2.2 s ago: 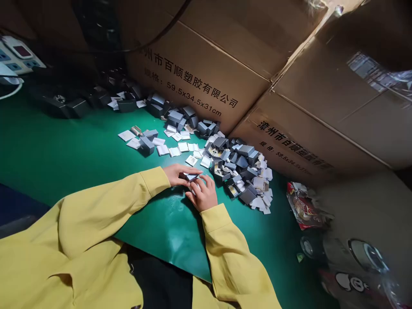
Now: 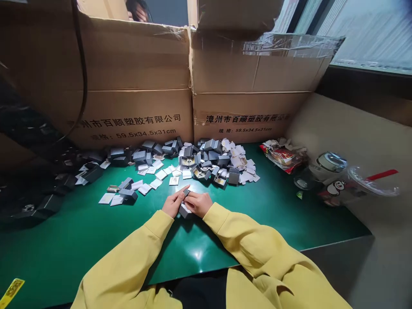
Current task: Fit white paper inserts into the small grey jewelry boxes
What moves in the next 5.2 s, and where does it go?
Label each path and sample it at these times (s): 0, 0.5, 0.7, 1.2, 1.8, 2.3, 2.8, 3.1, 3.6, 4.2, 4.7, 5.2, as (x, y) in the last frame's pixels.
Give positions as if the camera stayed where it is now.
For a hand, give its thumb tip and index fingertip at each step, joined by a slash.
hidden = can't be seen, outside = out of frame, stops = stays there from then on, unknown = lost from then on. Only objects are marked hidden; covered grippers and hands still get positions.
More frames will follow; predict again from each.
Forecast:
small grey jewelry box: (185, 204) (187, 195) (195, 175) (224, 137) (216, 138) stops
small grey jewelry box: (127, 191) (127, 191) (127, 191) (127, 191) (128, 194) (145, 194) (149, 185) (155, 188) (169, 201) (174, 191) stops
white paper insert: hidden hidden hidden hidden hidden hidden hidden (170, 188) (179, 180) (186, 180) (174, 193) (175, 194)
left hand: (186, 194)/(190, 188) (183, 195)/(188, 185) (196, 183)/(200, 173) (221, 137)/(224, 133) (126, 178)/(125, 173) (152, 187)/(150, 186) (143, 180)/(149, 175) (148, 180)/(156, 177) (168, 191)/(176, 189) (170, 184)/(176, 182) (171, 186)/(174, 181) (173, 186)/(175, 180)
right hand: (185, 201)/(185, 203) (181, 204)/(186, 199) (195, 182)/(194, 176) (225, 137)/(226, 131) (181, 189)/(186, 198) (176, 201)/(184, 207) (178, 191)/(179, 194) (166, 192)/(168, 188) (179, 181)/(182, 182) (184, 180)/(185, 180) (175, 192)/(172, 193) (175, 195)/(176, 198)

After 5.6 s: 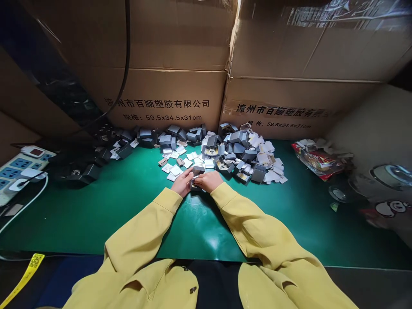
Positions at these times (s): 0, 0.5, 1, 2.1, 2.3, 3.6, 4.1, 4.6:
small grey jewelry box: (198, 179) (197, 178) (196, 179) (195, 176) (196, 176) (195, 174) (146, 160) (160, 163)
white paper insert: (196, 181) hidden hidden (194, 179) hidden hidden (147, 163) (161, 166)
left hand: (195, 172)/(196, 166) (194, 173)/(196, 166) (192, 174)/(196, 165) (192, 171)/(195, 165) (194, 171)/(197, 167) (192, 171)/(195, 166) (138, 158)/(146, 152) (154, 159)/(163, 155)
right hand: (195, 182)/(197, 185) (195, 180)/(196, 183) (195, 178)/(198, 178) (195, 178)/(198, 175) (196, 178)/(198, 178) (196, 178)/(198, 176) (195, 179)/(190, 175) (174, 175)/(176, 175)

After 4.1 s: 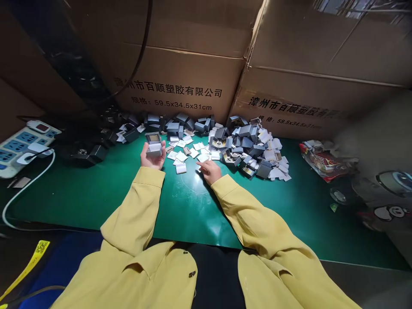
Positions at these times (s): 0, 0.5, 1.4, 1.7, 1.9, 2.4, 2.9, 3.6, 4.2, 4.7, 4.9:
small grey jewelry box: (154, 145) (168, 149) (163, 150) (162, 150) (164, 149) (184, 161) (190, 160) (189, 159) (191, 160) (192, 163) (191, 164)
white paper insert: (154, 148) (168, 152) (164, 151) (163, 151) (165, 150) (184, 160) hidden hidden hidden hidden hidden
white paper insert: hidden hidden (180, 157) (181, 154) (187, 149) (198, 152) (201, 149) (189, 153) (192, 154) (193, 156) (193, 157)
left hand: (146, 142)/(154, 137) (162, 145)/(171, 142) (157, 145)/(165, 142) (156, 145)/(164, 141) (160, 145)/(168, 142) (180, 152)/(187, 152) (187, 155)/(191, 155) (185, 154)/(188, 152) (188, 154)/(189, 154) stops
right hand: (201, 168)/(196, 164) (180, 163)/(181, 164) (174, 164)/(178, 163) (182, 153)/(182, 151) (186, 150)/(185, 145) (200, 153)/(201, 148) (205, 149)/(206, 146) (196, 156)/(190, 151) (196, 154)/(195, 156) stops

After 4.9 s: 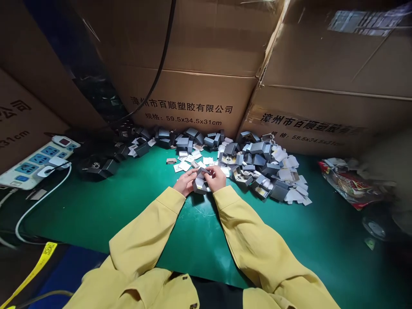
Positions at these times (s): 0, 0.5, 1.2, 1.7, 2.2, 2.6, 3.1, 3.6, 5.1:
small grey jewelry box: (200, 181) (195, 179) (190, 174) (184, 173) (185, 179) (186, 178) (189, 180) stops
creased white paper insert: hidden hidden (193, 149) (198, 146) (205, 171) (205, 172) (204, 175) stops
left hand: (199, 174)/(201, 171) (197, 173)/(197, 169) (191, 167)/(194, 165) (186, 165)/(192, 164) (190, 169)/(194, 167) (191, 168)/(196, 165) (194, 171)/(200, 170) (193, 170)/(198, 170) (195, 172)/(200, 173)
right hand: (204, 171)/(205, 172) (204, 173)/(201, 169) (194, 150)/(194, 150) (204, 142)/(203, 145) (215, 169)/(215, 166) (213, 171)/(214, 166) (210, 174)/(209, 171) (203, 180)/(204, 169) (205, 181)/(204, 171)

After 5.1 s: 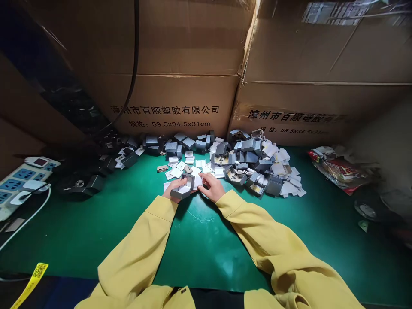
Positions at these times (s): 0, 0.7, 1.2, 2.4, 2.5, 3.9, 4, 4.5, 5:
creased white paper insert: (198, 182) (198, 183) (199, 183) (204, 176) (204, 176) (196, 180) (196, 181) stops
left hand: (188, 178)/(194, 178) (188, 178)/(194, 179) (189, 178)/(194, 181) (189, 185)/(189, 173) (190, 185)/(189, 173) (194, 189)/(189, 168) stops
right hand: (200, 186)/(197, 176) (199, 187)/(196, 177) (196, 188)/(196, 177) (203, 180)/(205, 171) (203, 180)/(205, 171) (197, 186)/(197, 174) (196, 189)/(196, 177) (198, 190)/(195, 178) (197, 190)/(195, 181)

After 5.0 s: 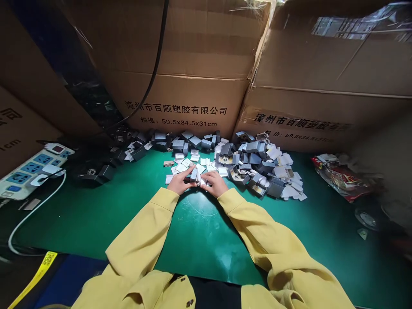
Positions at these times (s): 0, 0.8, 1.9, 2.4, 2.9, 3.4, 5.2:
small grey jewelry box: (192, 177) (193, 177) (192, 177) (193, 178) (192, 177) (192, 177) (200, 182)
creased white paper insert: (201, 180) (200, 180) (202, 181) (200, 183) hidden hidden (202, 190)
left hand: (198, 185)/(195, 165) (197, 184)/(195, 166) (196, 184)/(195, 166) (196, 185)/(197, 167) (197, 185)/(197, 167) (197, 185)/(197, 167) (203, 182)/(203, 184)
right hand: (200, 186)/(199, 178) (202, 188)/(200, 179) (199, 185)/(197, 177) (197, 187)/(196, 182) (196, 184)/(197, 183) (198, 190)/(194, 183) (204, 182)/(207, 183)

